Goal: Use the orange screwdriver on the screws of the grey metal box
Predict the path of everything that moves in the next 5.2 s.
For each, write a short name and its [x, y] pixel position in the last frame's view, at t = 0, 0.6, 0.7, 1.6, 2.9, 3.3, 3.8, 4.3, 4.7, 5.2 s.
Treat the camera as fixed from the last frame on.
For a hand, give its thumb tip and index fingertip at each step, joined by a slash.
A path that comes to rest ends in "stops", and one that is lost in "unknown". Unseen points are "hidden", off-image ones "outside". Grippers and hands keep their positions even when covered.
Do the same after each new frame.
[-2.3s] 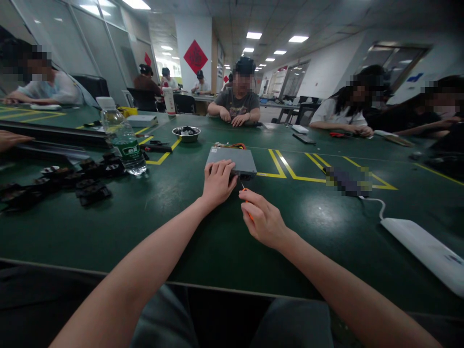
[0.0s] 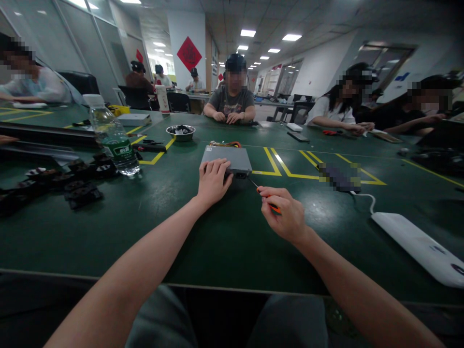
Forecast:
orange and black screwdriver: [267, 198] [267, 196] [268, 197] [263, 194] [257, 201] [258, 202] [263, 201] [257, 204] stops
right hand: [361, 201]/[359, 199] [362, 198]/[361, 196] [362, 196]/[362, 196] [352, 200]/[355, 192] [349, 208]/[348, 206] [351, 207]/[345, 200] [357, 202]/[353, 193] [350, 206]/[348, 204] [347, 207]/[347, 200] [349, 207]/[348, 206]

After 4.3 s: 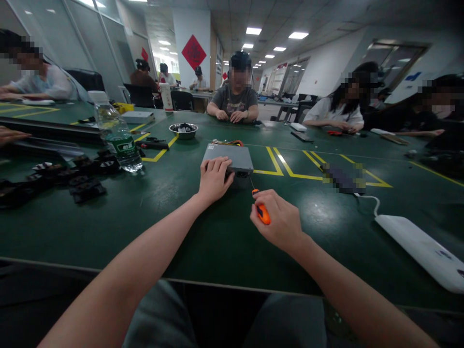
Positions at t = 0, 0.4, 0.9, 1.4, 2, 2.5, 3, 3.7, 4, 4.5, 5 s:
right hand: [351, 205]/[349, 203] [347, 206]/[347, 198] [349, 206]/[348, 204] [346, 207]/[346, 203] [346, 203]/[350, 198] [346, 204]/[343, 201] [344, 207]/[339, 201] [348, 205]/[339, 202] [351, 205]/[344, 201] [348, 203]/[345, 198] [350, 205]/[341, 201]

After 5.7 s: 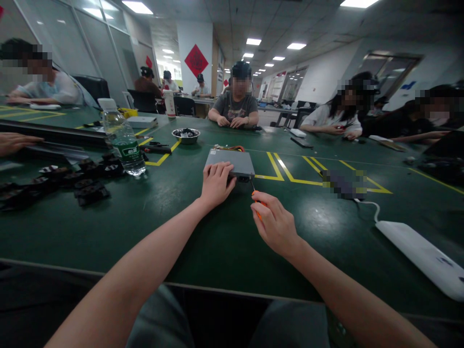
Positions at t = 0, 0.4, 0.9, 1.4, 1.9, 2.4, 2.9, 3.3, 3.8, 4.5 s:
orange and black screwdriver: [257, 202] [249, 204] [248, 203] [247, 203] [249, 200] [244, 203] stops
right hand: [353, 208]/[345, 205] [346, 215]/[338, 214] [342, 211]/[335, 211] [340, 210]/[334, 210] [341, 210]/[336, 208] [340, 213]/[331, 210] [340, 211]/[335, 208] stops

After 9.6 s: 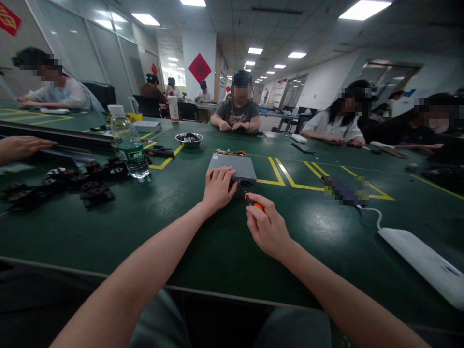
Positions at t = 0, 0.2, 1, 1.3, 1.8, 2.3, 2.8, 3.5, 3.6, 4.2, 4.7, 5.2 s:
right hand: [346, 213]/[340, 207] [345, 216]/[335, 214] [344, 217]/[338, 211] [344, 217]/[336, 212] [344, 215]/[340, 209] [343, 217]/[341, 214] [341, 216]/[340, 212] [345, 215]/[340, 211] [343, 216]/[339, 211] [336, 219]/[336, 211] [343, 218]/[342, 215] [341, 219]/[340, 215]

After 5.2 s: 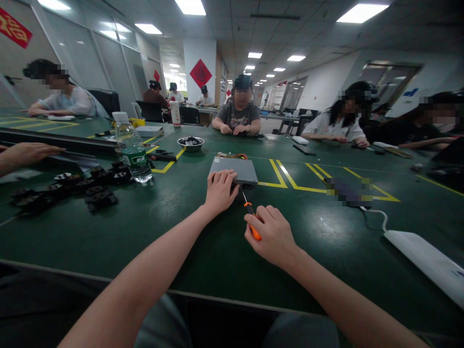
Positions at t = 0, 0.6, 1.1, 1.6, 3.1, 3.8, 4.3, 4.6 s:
right hand: [344, 223]/[342, 218] [342, 222]/[342, 217] [342, 222]/[342, 216] [343, 221]/[342, 216] [347, 218]/[345, 212] [347, 215]/[347, 210] [350, 216]/[343, 213] [347, 220]/[336, 215]

